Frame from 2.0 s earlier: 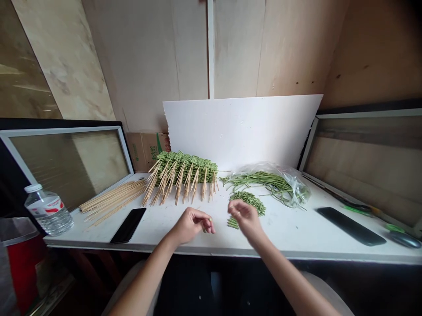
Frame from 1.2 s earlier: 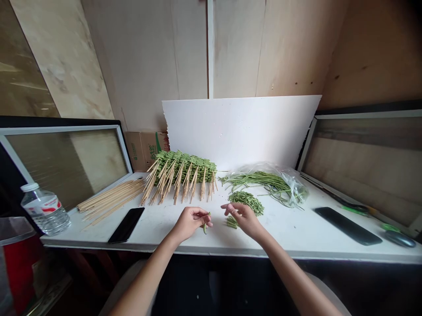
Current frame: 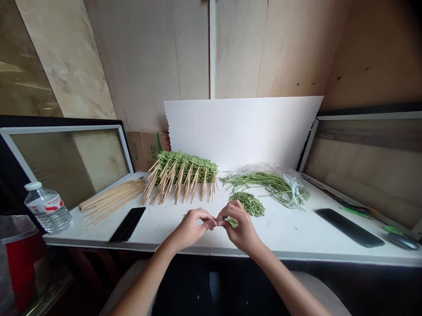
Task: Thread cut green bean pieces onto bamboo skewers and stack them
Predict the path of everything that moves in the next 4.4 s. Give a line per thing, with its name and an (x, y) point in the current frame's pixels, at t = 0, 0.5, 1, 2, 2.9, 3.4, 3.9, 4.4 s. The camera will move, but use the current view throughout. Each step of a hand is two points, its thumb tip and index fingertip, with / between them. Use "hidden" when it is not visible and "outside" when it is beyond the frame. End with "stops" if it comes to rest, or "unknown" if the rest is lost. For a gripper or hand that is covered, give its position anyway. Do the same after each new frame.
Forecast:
bamboo skewer: (200, 225) (199, 222) (199, 217) (179, 227) (189, 203) (205, 200) stops
cut green bean piece: (216, 221) (212, 220) (209, 219) (186, 220) (194, 202) (210, 200) stops
cut green bean piece: hidden hidden hidden (229, 204) (234, 201) (244, 194) (242, 195) (241, 196)
left hand: (216, 222)/(216, 229) (212, 212)/(211, 224) (211, 211)/(210, 214) (176, 232)/(174, 230) (182, 206)/(183, 211) (192, 205)/(194, 206) stops
right hand: (218, 219)/(217, 224) (225, 209)/(224, 213) (227, 213)/(228, 214) (227, 204)/(226, 207) (237, 198)/(233, 200) (247, 193)/(240, 192) (244, 195)/(239, 195) (244, 195)/(239, 195)

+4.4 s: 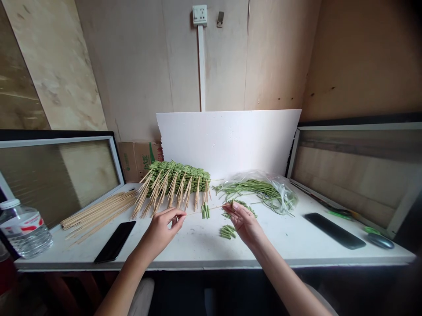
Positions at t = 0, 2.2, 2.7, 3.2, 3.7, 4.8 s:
cut green bean piece: hidden (232, 208) (232, 202) (232, 203) (232, 203) (218, 212)
right hand: (234, 204)/(230, 204) (231, 209)/(229, 208) (235, 203)/(231, 201) (235, 203)/(231, 202) (233, 205)/(232, 202) (221, 213)/(220, 210)

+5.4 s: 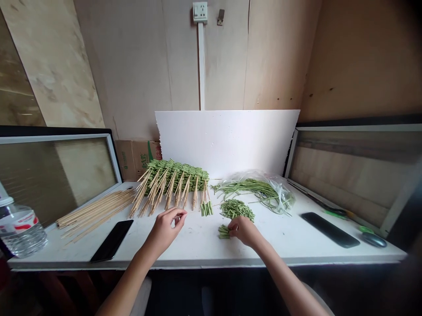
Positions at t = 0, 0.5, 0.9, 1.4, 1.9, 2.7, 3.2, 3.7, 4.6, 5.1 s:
bamboo skewer: (197, 211) (199, 211) (200, 212) (200, 212) (201, 213) (207, 214) (196, 207) (198, 209) (201, 211) (201, 211)
cut green bean piece: (228, 230) (232, 203) (232, 202) (231, 204) (230, 204) (223, 208) hidden hidden hidden hidden
left hand: (184, 215)/(187, 215) (185, 216)/(188, 216) (186, 217)/(189, 217) (186, 217)/(189, 218) (187, 218)/(191, 218) (194, 220)/(199, 220) (186, 214)/(188, 213) (186, 215)/(188, 215) (188, 217)/(191, 217) (188, 217)/(191, 218)
right hand: (231, 234)/(228, 231) (235, 204)/(232, 202) (234, 201)/(230, 202) (233, 200)/(228, 203) (233, 202)/(228, 204) (227, 206)/(224, 207) (224, 220)/(227, 222) unknown

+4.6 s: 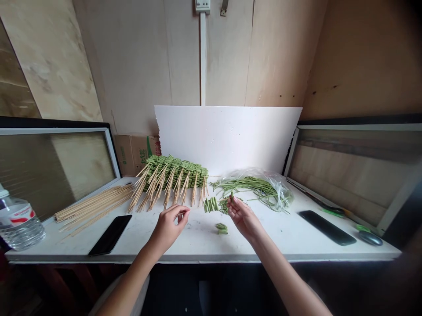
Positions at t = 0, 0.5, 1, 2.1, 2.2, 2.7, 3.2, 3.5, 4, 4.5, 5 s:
cut green bean piece: hidden hidden hidden hidden (222, 226) (230, 203) (231, 202) (230, 201) (223, 205) hidden hidden

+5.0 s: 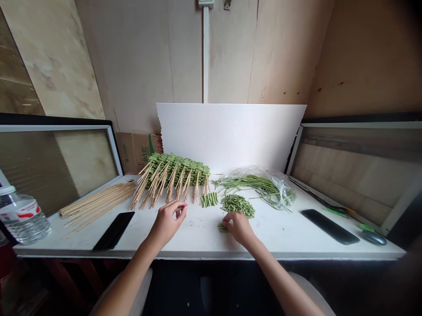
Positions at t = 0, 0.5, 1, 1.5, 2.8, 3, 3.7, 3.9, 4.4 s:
cut green bean piece: (224, 225) (230, 203) (231, 200) (231, 200) hidden hidden hidden hidden hidden
cut green bean piece: hidden hidden hidden hidden (223, 225) (223, 224) (232, 201) stops
right hand: (223, 222)/(224, 225) (230, 202)/(228, 203) (235, 198)/(230, 198) (234, 198)/(231, 199) (223, 210)/(221, 209) (224, 220)/(222, 221) (233, 200)/(229, 202) (235, 199)/(231, 200) (235, 199)/(229, 198)

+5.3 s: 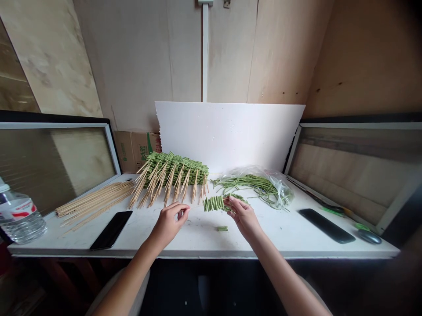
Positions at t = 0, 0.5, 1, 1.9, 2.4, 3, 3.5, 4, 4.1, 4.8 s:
cut green bean piece: (222, 227) (222, 227) (222, 227) (231, 199) (230, 199) (224, 202) hidden hidden hidden hidden
cut green bean piece: (222, 230) (222, 230) (222, 230) (222, 230) (222, 230) (222, 230) (221, 230) (231, 201) stops
right hand: (231, 197)/(227, 199) (227, 200)/(225, 201) (222, 219)/(219, 220) (234, 198)/(230, 198) (232, 198)/(228, 198) (227, 200)/(224, 200) (222, 232)/(220, 232) (232, 198)/(228, 201) (232, 197)/(228, 200) (231, 197)/(227, 197)

